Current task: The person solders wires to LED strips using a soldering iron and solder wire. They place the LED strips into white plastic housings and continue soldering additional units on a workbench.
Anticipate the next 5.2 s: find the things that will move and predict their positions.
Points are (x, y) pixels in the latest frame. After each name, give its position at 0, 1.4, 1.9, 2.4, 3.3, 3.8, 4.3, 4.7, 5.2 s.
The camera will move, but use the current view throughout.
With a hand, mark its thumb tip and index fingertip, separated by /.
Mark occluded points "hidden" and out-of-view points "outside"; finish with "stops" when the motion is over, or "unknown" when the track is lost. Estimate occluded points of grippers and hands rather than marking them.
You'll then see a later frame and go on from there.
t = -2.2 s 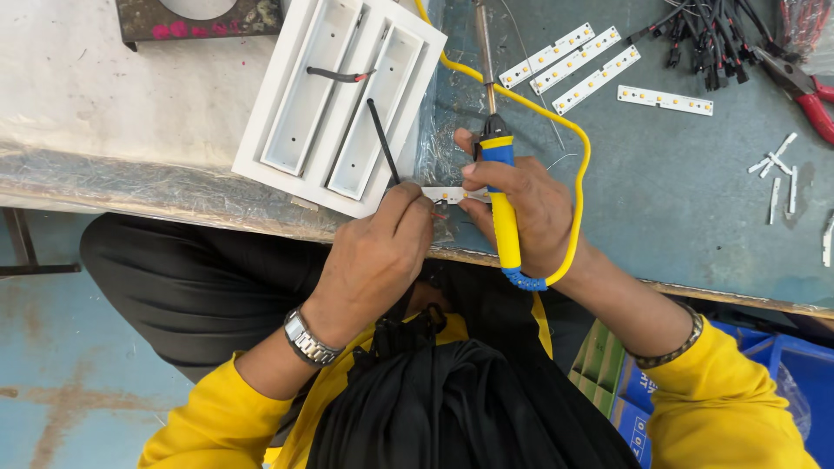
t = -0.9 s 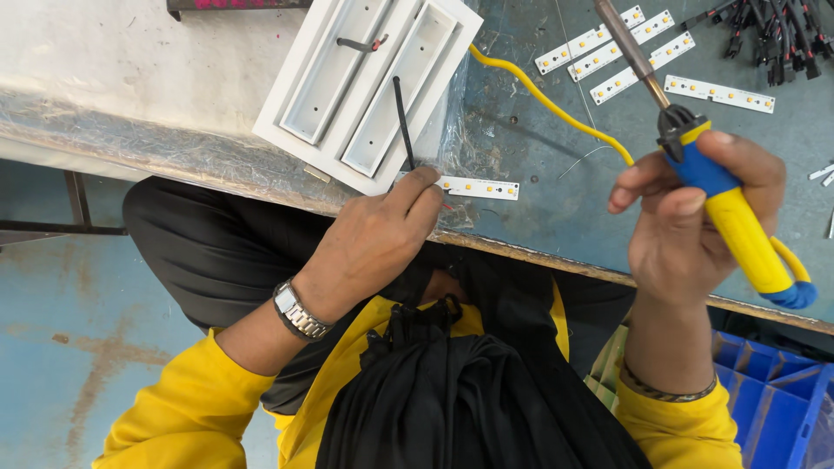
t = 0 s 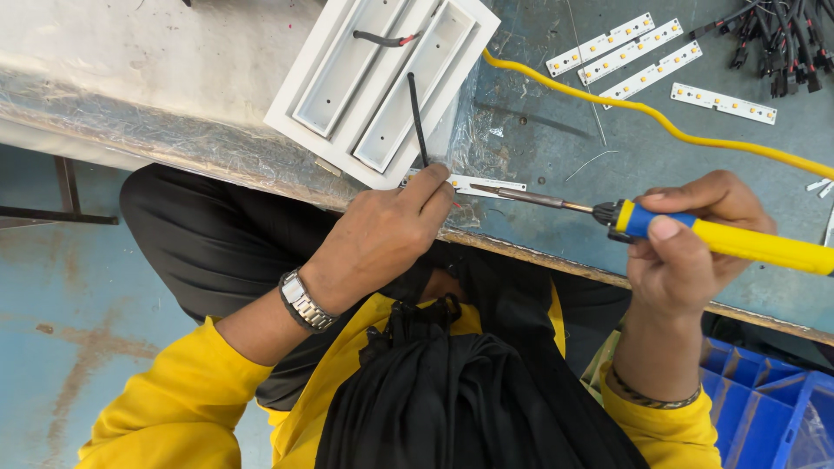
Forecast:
yellow and blue soldering iron: (652, 223) (624, 246) (652, 257) (621, 250) (629, 267) (619, 258) (599, 280) (583, 289) (603, 280)
right hand: (671, 220)/(665, 211) (623, 245)/(628, 238) (644, 253)/(655, 243) (619, 252)/(627, 241) (627, 267)/(632, 257) (622, 259)/(625, 247) (595, 278)/(603, 267) (576, 288)/(586, 280) (599, 276)/(607, 266)

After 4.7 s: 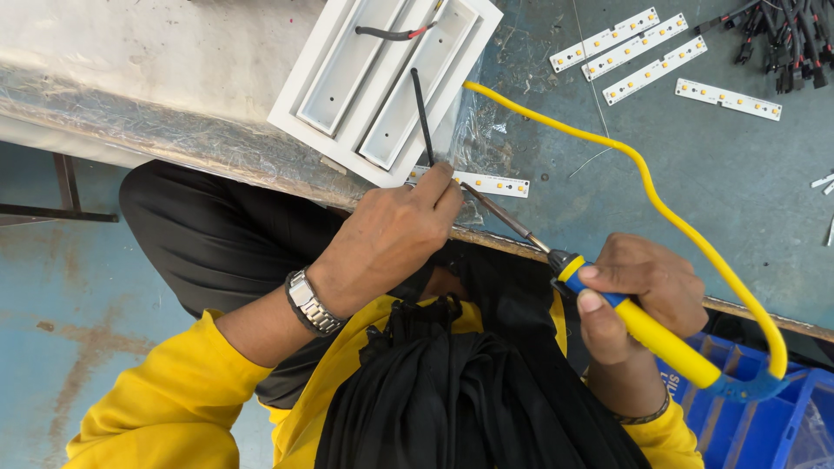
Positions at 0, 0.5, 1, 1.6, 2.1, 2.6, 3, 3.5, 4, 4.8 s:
yellow and blue soldering iron: (594, 287) (613, 277) (599, 285) (600, 288) (589, 294) (636, 275) (734, 219) (772, 223) (766, 226) (760, 244)
left hand: (432, 212)/(436, 197) (432, 211)/(436, 199) (433, 208)/(437, 195) (430, 212)/(436, 199) (432, 211)/(436, 199) (432, 211)/(436, 199) (426, 204)/(443, 185) (433, 196)/(447, 172) (437, 193)/(446, 173) (441, 194)/(446, 175)
right hand: (588, 286)/(597, 277) (611, 274)/(618, 263) (594, 280)/(603, 275) (599, 283)/(606, 275) (585, 292)/(592, 283) (645, 274)/(649, 266) (762, 221)/(740, 216) (791, 223)/(771, 215) (788, 228)/(769, 217) (776, 251)/(770, 239)

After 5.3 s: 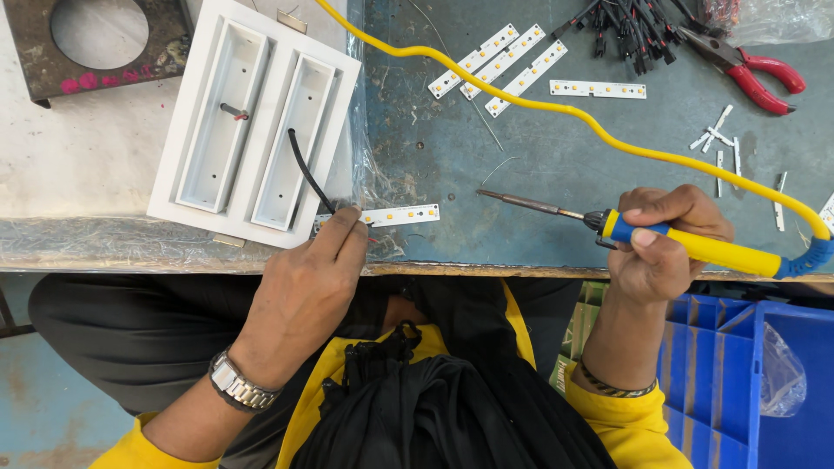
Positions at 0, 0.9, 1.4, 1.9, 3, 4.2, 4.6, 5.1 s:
yellow and blue soldering iron: (635, 231) (646, 226) (643, 221) (651, 220) (451, 169) (443, 147) (467, 163) (469, 193)
white LED strip: (379, 218) (379, 229) (383, 231) (385, 232) (395, 249) (383, 276) (407, 251) (408, 256)
black sleeved wire: (305, 171) (305, 177) (304, 176) (308, 176) (312, 183) (307, 198) (320, 186) (326, 186)
left hand: (349, 248)/(352, 229) (349, 257)/(355, 232) (357, 248)/(358, 229) (360, 248)/(360, 229) (364, 259)/(370, 246) (369, 278)/(373, 255) (380, 254)/(383, 250) (379, 263)/(387, 256)
right hand: (647, 235)/(641, 226) (674, 228)/(649, 215) (665, 218)/(677, 206) (677, 218)/(670, 214) (414, 212)/(438, 189) (395, 214)/(430, 181) (427, 227)/(451, 190) (445, 242)/(447, 224)

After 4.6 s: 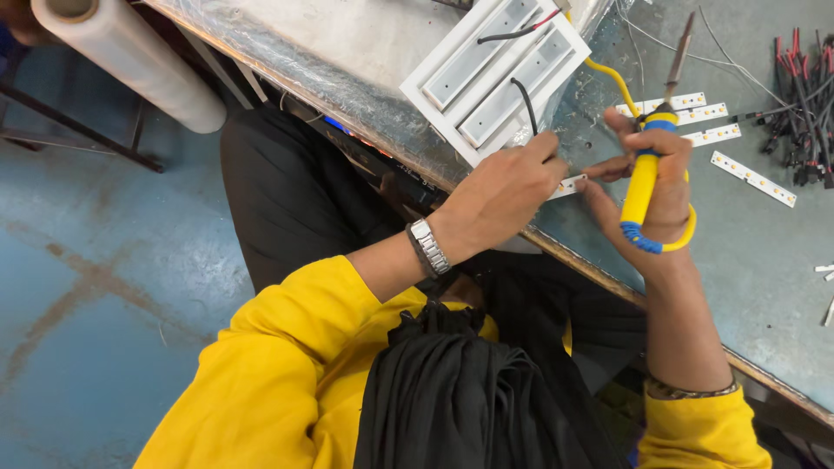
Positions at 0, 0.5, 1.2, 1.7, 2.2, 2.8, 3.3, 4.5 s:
yellow and blue soldering iron: (655, 137) (641, 163) (629, 150) (623, 155) (632, 164) (648, 153) (641, 164) (650, 162)
white LED strip: (559, 190) (562, 191) (562, 187) (564, 180) (560, 186) (567, 179) (557, 181) (572, 176)
left hand: (537, 182)/(543, 178) (537, 185)/(546, 183) (534, 175)/(541, 176) (531, 177)/(540, 173) (533, 178)/(539, 173) (529, 178)/(534, 172) (521, 178)/(521, 171) (540, 174)/(539, 169)
right hand: (579, 184)/(634, 149) (588, 202)/(618, 172) (588, 180)/(611, 156) (576, 189)/(610, 165) (563, 195)/(614, 161) (561, 189)/(674, 155) (568, 195)/(623, 162) (570, 188)/(634, 156)

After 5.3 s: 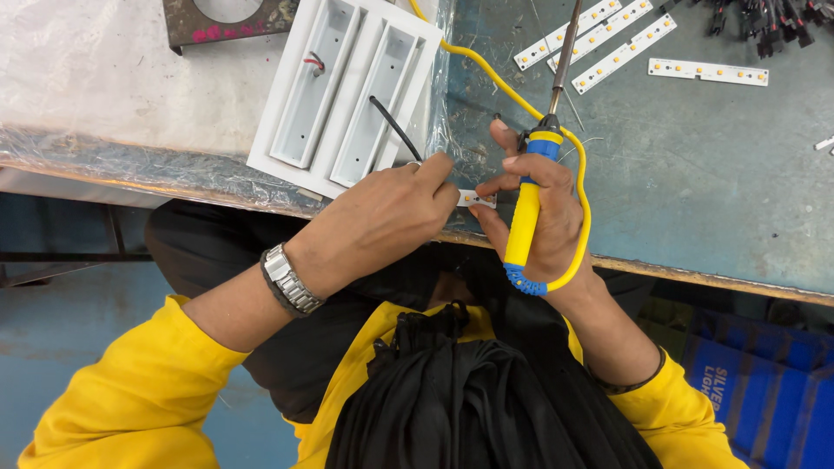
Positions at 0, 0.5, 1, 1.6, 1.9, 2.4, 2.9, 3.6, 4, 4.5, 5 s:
yellow and blue soldering iron: (541, 156) (542, 157) (541, 158) (541, 158) (543, 159) (660, 170) (814, 157) (748, 151) (747, 156) (768, 164) (645, 203)
right hand: (473, 208)/(511, 168) (474, 204)/(513, 169) (475, 204)/(514, 168) (475, 204)/(515, 167) (475, 205)/(515, 169) (622, 200)/(653, 156) outside/(809, 153) (769, 140)/(749, 147) (766, 143)/(747, 148) (796, 161)/(775, 158) (649, 202)/(652, 187)

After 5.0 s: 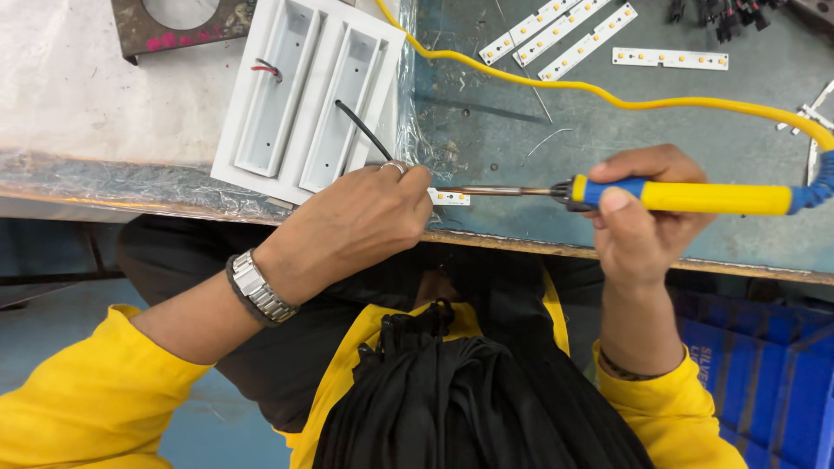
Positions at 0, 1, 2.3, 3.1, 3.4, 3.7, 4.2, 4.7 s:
yellow and blue soldering iron: (610, 194) (575, 252) (575, 254) (624, 233) (676, 195) (647, 207) (622, 213) (679, 189)
right hand: (614, 193)/(616, 178) (563, 246)/(564, 229) (560, 248)/(562, 235) (621, 227)/(633, 208) (686, 203)/(696, 180) (649, 203)/(685, 193) (619, 212)/(662, 197) (680, 184)/(706, 173)

